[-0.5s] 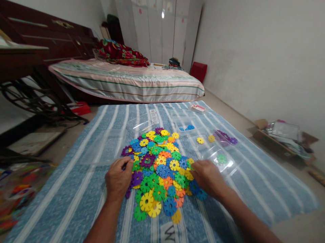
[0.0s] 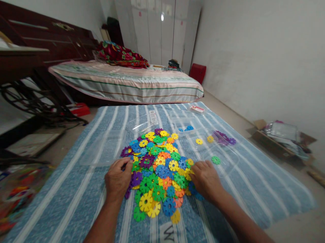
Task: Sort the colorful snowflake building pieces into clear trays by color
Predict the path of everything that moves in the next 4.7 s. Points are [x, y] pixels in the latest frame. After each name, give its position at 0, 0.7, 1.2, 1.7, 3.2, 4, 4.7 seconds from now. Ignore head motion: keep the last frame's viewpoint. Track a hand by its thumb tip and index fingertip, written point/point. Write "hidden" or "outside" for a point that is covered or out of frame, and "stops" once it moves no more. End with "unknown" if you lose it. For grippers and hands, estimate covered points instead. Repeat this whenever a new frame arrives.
small yellow snowflake piece: [190, 163] [190, 163] [190, 163] [190, 162] [201, 144] stops
right hand: [191, 173]/[192, 174] [189, 173]/[188, 177] [190, 177]/[188, 176] [191, 175]/[187, 177] [192, 163]/[189, 167] [190, 168]/[186, 172] [188, 170]/[184, 173]

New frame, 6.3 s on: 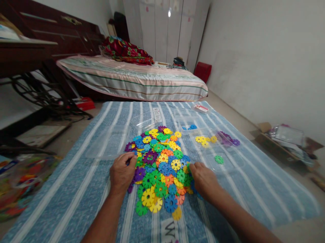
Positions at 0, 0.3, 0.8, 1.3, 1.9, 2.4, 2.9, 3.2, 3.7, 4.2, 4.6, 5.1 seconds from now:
small yellow snowflake piece: [193, 170] [191, 169] [198, 140] [202, 139] [202, 139] hidden hidden hidden hidden hidden hidden hidden
right hand: [197, 173]/[191, 172] [198, 175]/[191, 175] [204, 145]/[195, 143] [189, 173]/[186, 175] [192, 174]/[193, 181] [197, 152]/[194, 151] [191, 167]/[188, 168] [189, 168]/[188, 168] [191, 166]/[189, 167] [189, 166]/[189, 170] stops

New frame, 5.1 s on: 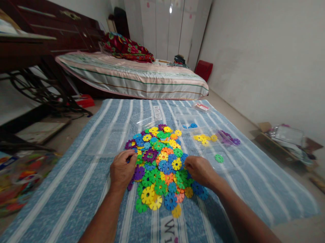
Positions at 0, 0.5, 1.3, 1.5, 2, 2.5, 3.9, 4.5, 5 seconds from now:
small yellow snowflake piece: hidden [186, 166] [195, 148] [205, 142] [205, 142] [205, 142] [205, 142] hidden hidden
yellow snowflake piece: [177, 164] [177, 164] [177, 164] [177, 164] [177, 164] [177, 164] [178, 164] [204, 140] [206, 139]
right hand: [188, 165]/[187, 170] [189, 166]/[188, 170] [199, 145]/[197, 149] [206, 137]/[203, 133] [193, 167]/[190, 170] [193, 166]/[190, 169] [178, 168]/[179, 170] [201, 143]/[199, 141] [183, 192]/[183, 177]

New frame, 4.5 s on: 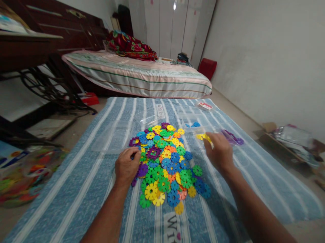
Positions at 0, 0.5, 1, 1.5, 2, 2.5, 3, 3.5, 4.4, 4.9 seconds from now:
green snowflake piece: [186, 179] [186, 179] [187, 174] [190, 175] [229, 157] stops
green snowflake piece: hidden hidden hidden hidden [190, 179] [189, 177] [225, 156] stops
blue snowflake piece: [200, 186] [200, 186] [200, 186] [200, 186] [200, 186] [200, 186] [200, 186] [201, 186] [201, 186] [195, 123]
right hand: [204, 142]/[202, 139] [185, 189]/[186, 175] [191, 176]/[186, 178] [192, 178]/[188, 181] [212, 168]/[211, 161] [191, 185]/[188, 180] [223, 162]/[222, 155] [203, 193]/[199, 183] [201, 187]/[198, 190] [209, 129]/[207, 126]

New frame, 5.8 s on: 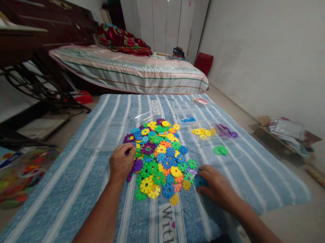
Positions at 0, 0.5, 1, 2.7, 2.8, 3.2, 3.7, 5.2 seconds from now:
blue snowflake piece: [201, 182] [189, 175] [170, 159] hidden hidden [184, 119] stops
right hand: [201, 187]/[197, 180] [192, 180]/[194, 185] [174, 158]/[174, 164] [166, 116]/[166, 116] [165, 116]/[166, 115] [161, 120]/[161, 121] [172, 144]/[172, 146] [174, 143]/[172, 147]

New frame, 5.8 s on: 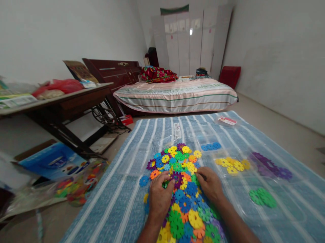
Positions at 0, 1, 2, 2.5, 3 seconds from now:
large purple snowflake piece: [176, 180] [233, 146] [272, 162] stops
purple snowflake piece: hidden hidden [165, 204] [188, 177] [253, 153]
left hand: [172, 180]/[172, 181] [238, 144]/[236, 144] [168, 206]/[168, 203] [194, 177]/[189, 182] [255, 151]/[251, 152]
right hand: [198, 174]/[196, 178] [198, 170]/[195, 173] [200, 173]/[197, 176] [198, 170]/[197, 173] [197, 166]/[194, 164]

